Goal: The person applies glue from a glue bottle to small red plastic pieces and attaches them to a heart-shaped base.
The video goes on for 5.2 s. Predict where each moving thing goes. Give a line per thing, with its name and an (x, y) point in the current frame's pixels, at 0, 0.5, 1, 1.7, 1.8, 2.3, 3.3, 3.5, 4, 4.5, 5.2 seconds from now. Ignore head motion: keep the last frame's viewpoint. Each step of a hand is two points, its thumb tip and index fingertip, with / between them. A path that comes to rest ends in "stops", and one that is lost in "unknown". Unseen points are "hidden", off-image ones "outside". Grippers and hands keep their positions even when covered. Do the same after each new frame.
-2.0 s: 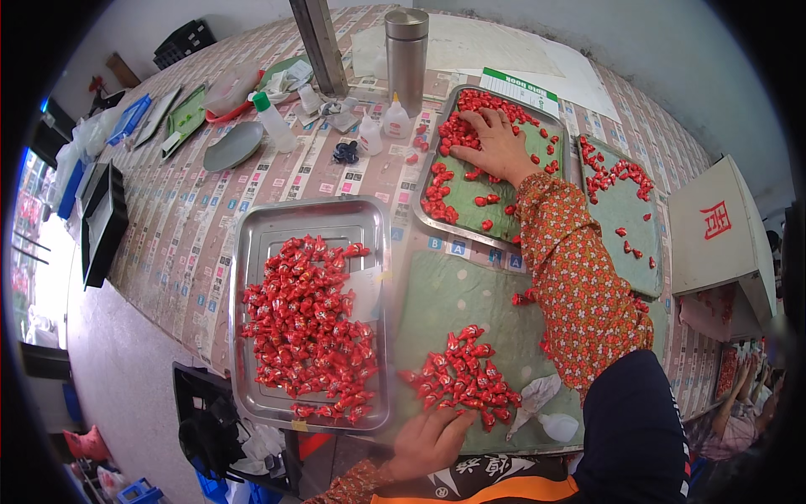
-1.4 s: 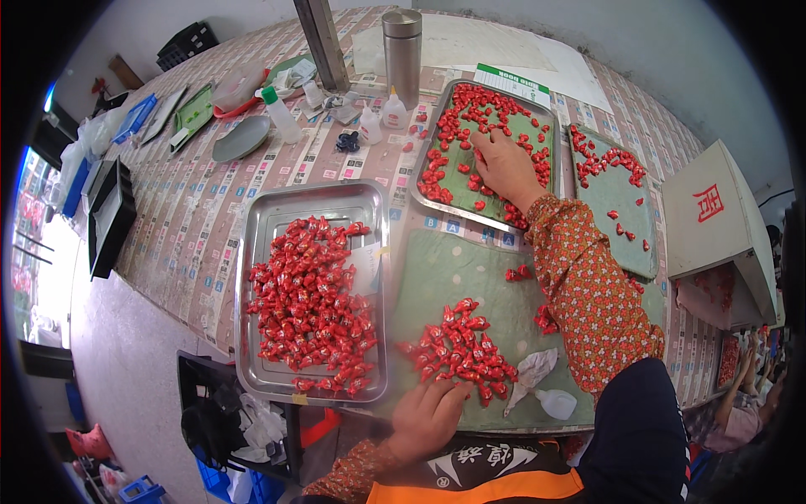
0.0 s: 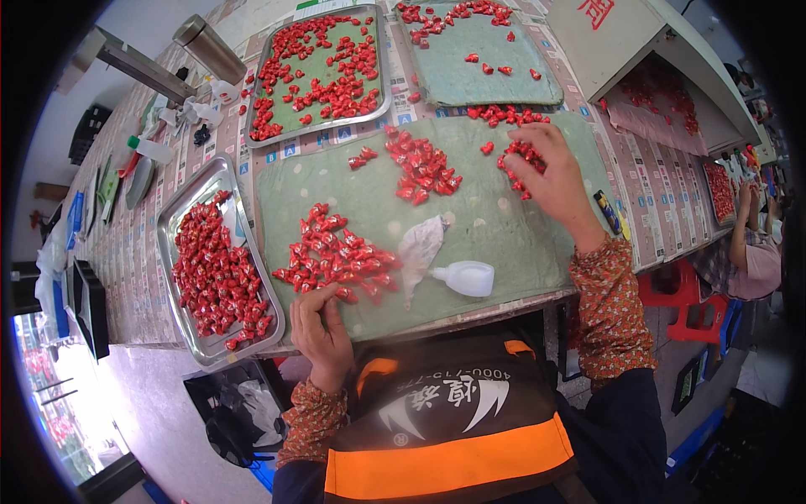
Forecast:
white plastic glue bottle: (469, 278) (469, 278) (461, 277) (526, 280) (530, 281) (497, 332) (497, 319) (506, 281) (533, 282) (538, 296) (493, 342)
red plastic cone-shaped piece: hidden hidden hidden (412, 190) (412, 202) (404, 297) (470, 293) (470, 293) hidden hidden (406, 307)
left hand: (330, 297)/(331, 289) (309, 297)/(312, 285) (396, 232)/(390, 232) (420, 200)/(414, 188) (409, 211)/(412, 201) (387, 295)/(409, 293) (384, 298)/(391, 289) (409, 308)/(415, 298) (484, 294)/(467, 283) (463, 300)/(460, 287) (390, 303)/(407, 296)
right hand: (517, 156)/(519, 137) (552, 166)/(547, 158) (470, 291)/(458, 258) (518, 293)/(513, 262) (523, 293)/(517, 262) (479, 341)/(486, 308) (481, 322)/(483, 295) (519, 275)/(504, 253) (554, 273)/(531, 253) (558, 291)/(539, 266) (474, 352)/(484, 322)

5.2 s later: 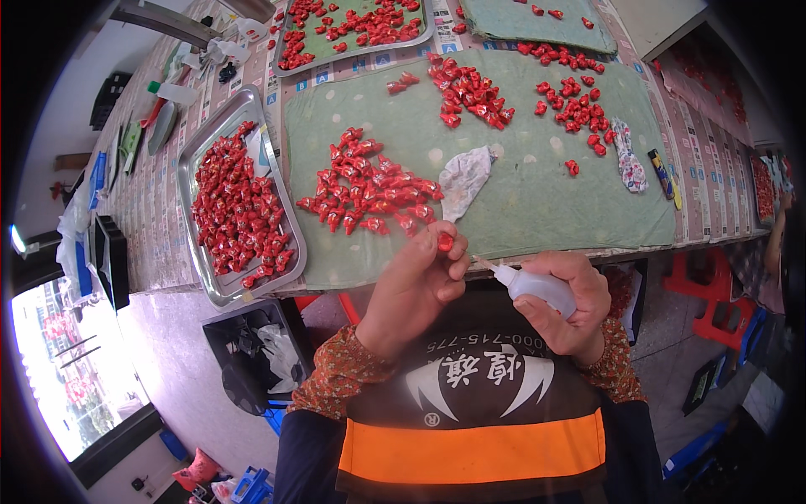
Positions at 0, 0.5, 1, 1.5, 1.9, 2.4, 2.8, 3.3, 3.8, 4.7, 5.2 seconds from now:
white plastic glue bottle: (540, 292) (527, 300) (526, 305) (523, 303) (523, 300) (525, 298) (526, 300) (525, 300) (526, 301) (518, 213) (518, 213)
red plastic cone-shaped piece: (446, 242) (448, 250) (453, 255) (456, 257) (459, 258) (458, 256) (454, 255) (450, 258) (448, 257) (432, 240) (446, 241)
left hand: (426, 237)/(447, 232) (430, 248)/(449, 236) (436, 253)/(452, 244) (440, 257)/(456, 245) (442, 256)/(459, 246) (441, 253)/(458, 244) (440, 257)/(449, 241) (443, 263)/(445, 239) (440, 260)/(445, 240) (408, 241)/(427, 229) (428, 238)/(446, 232)
right hand: (518, 302)/(534, 267) (506, 309)/(521, 276) (506, 308)/(517, 279) (502, 307)/(514, 277) (503, 304)/(515, 275) (505, 304)/(518, 272) (506, 305)/(519, 274) (504, 308)/(516, 279) (504, 305)/(518, 277) (566, 183)/(573, 170) (576, 178)/(585, 169)

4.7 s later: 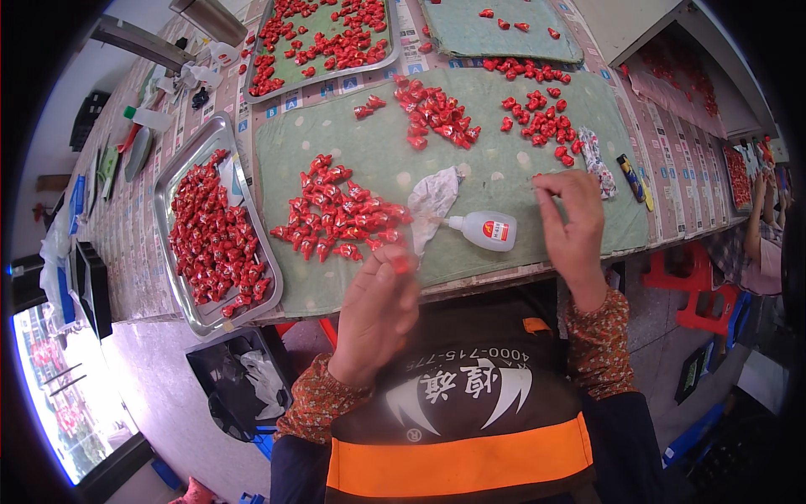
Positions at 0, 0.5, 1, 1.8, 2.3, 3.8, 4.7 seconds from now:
red plastic cone-shaped piece: (403, 265) (417, 264) (433, 270) (444, 287) (446, 290) (449, 316) (442, 297)
small red plastic heart-shaped piece: (545, 184) (548, 184) (551, 206) (449, 292) (449, 294) (455, 318) (439, 308)
left hand: (381, 266)/(398, 253) (400, 262)/(417, 254) (416, 271)/(431, 259) (436, 293)/(438, 274) (436, 300)/(438, 282) (441, 325)/(442, 309) (433, 302)/(438, 286)
right hand: (534, 198)/(540, 185) (544, 191)/(552, 181) (558, 214)/(563, 207) (464, 301)/(468, 287) (462, 300)/(467, 291) (462, 318)/(471, 314) (463, 302)/(466, 292)

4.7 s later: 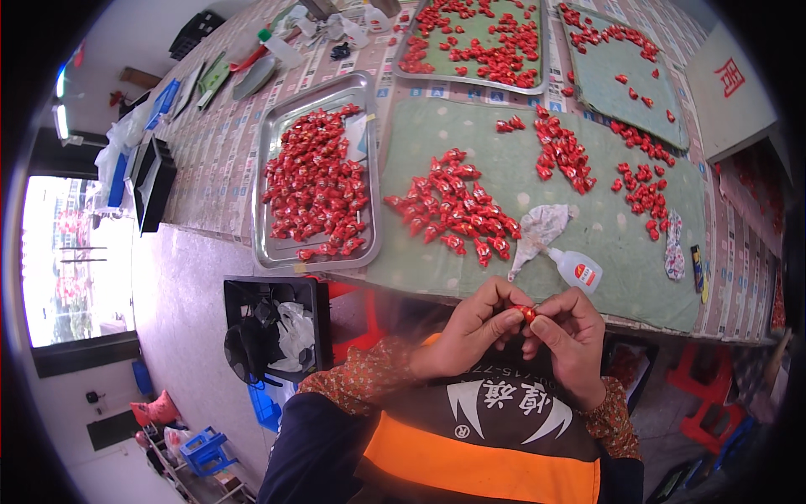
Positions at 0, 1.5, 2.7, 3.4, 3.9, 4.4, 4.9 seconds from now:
white plastic glue bottle: (578, 270) (568, 261) (600, 274) stops
pile of red plastic figurines: (453, 208) (453, 208) (450, 195) (445, 198) (454, 190) (447, 196) (451, 199)
left hand: (515, 314)/(523, 302) (493, 215)/(494, 200) (489, 235)/(491, 221) (491, 257)/(502, 246) (463, 226)/(472, 215) (475, 247)/(483, 228) (427, 220)/(429, 208)
right hand: (541, 322)/(545, 315) (572, 278)/(578, 246) (587, 281)/(598, 258) stops

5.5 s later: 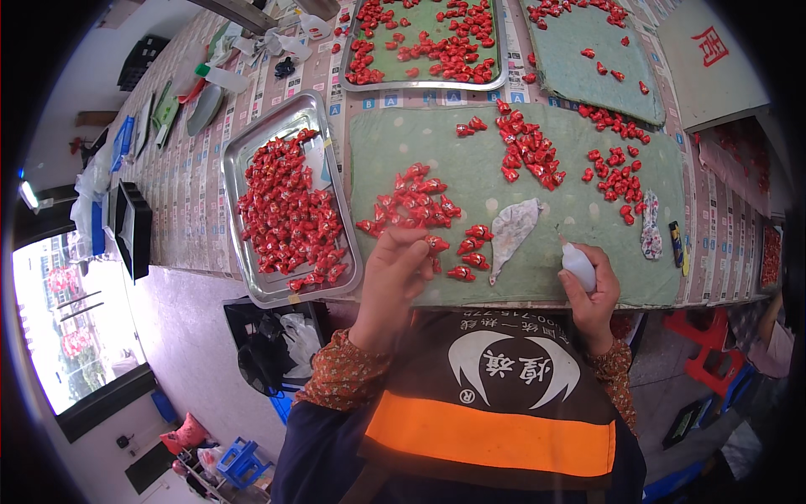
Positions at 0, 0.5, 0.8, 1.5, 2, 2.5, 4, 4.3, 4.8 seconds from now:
pile of red plastic figurines: (416, 212) (421, 209) (427, 209) (416, 202) (416, 202) (416, 202) (409, 193) stops
left hand: (418, 244)/(422, 234) (416, 232)/(417, 217) (420, 220)/(426, 204) (427, 224)/(431, 212) (429, 233)/(432, 219) (433, 239)/(432, 221) (454, 232)/(458, 217) (430, 238)/(443, 228) (439, 227)/(453, 209)

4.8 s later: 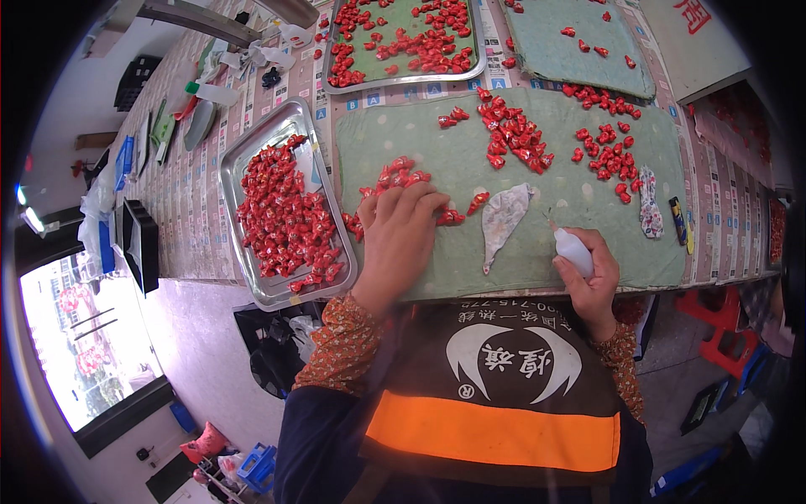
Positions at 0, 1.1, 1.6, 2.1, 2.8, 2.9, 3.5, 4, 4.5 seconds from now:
white plastic glue bottle: (573, 252) (575, 253) (616, 219) stops
red plastic figurine: hidden hidden hidden hidden hidden hidden (432, 226) (452, 241) (458, 252)
left hand: (431, 219)/(443, 201) (432, 212)/(436, 198) (434, 214)/(433, 201) (437, 211)/(436, 202) (420, 205)/(418, 195) (412, 202)/(409, 194) (412, 224)/(416, 212) (440, 247)/(440, 223) (454, 260)/(453, 237)
right hand: (560, 261)/(568, 235) (560, 262)/(569, 236) (602, 224)/(616, 204) (621, 239)/(643, 219) (463, 231)/(458, 206) (464, 230)/(458, 205) (459, 242)/(456, 216) (471, 253)/(472, 241) (479, 260)/(483, 251)

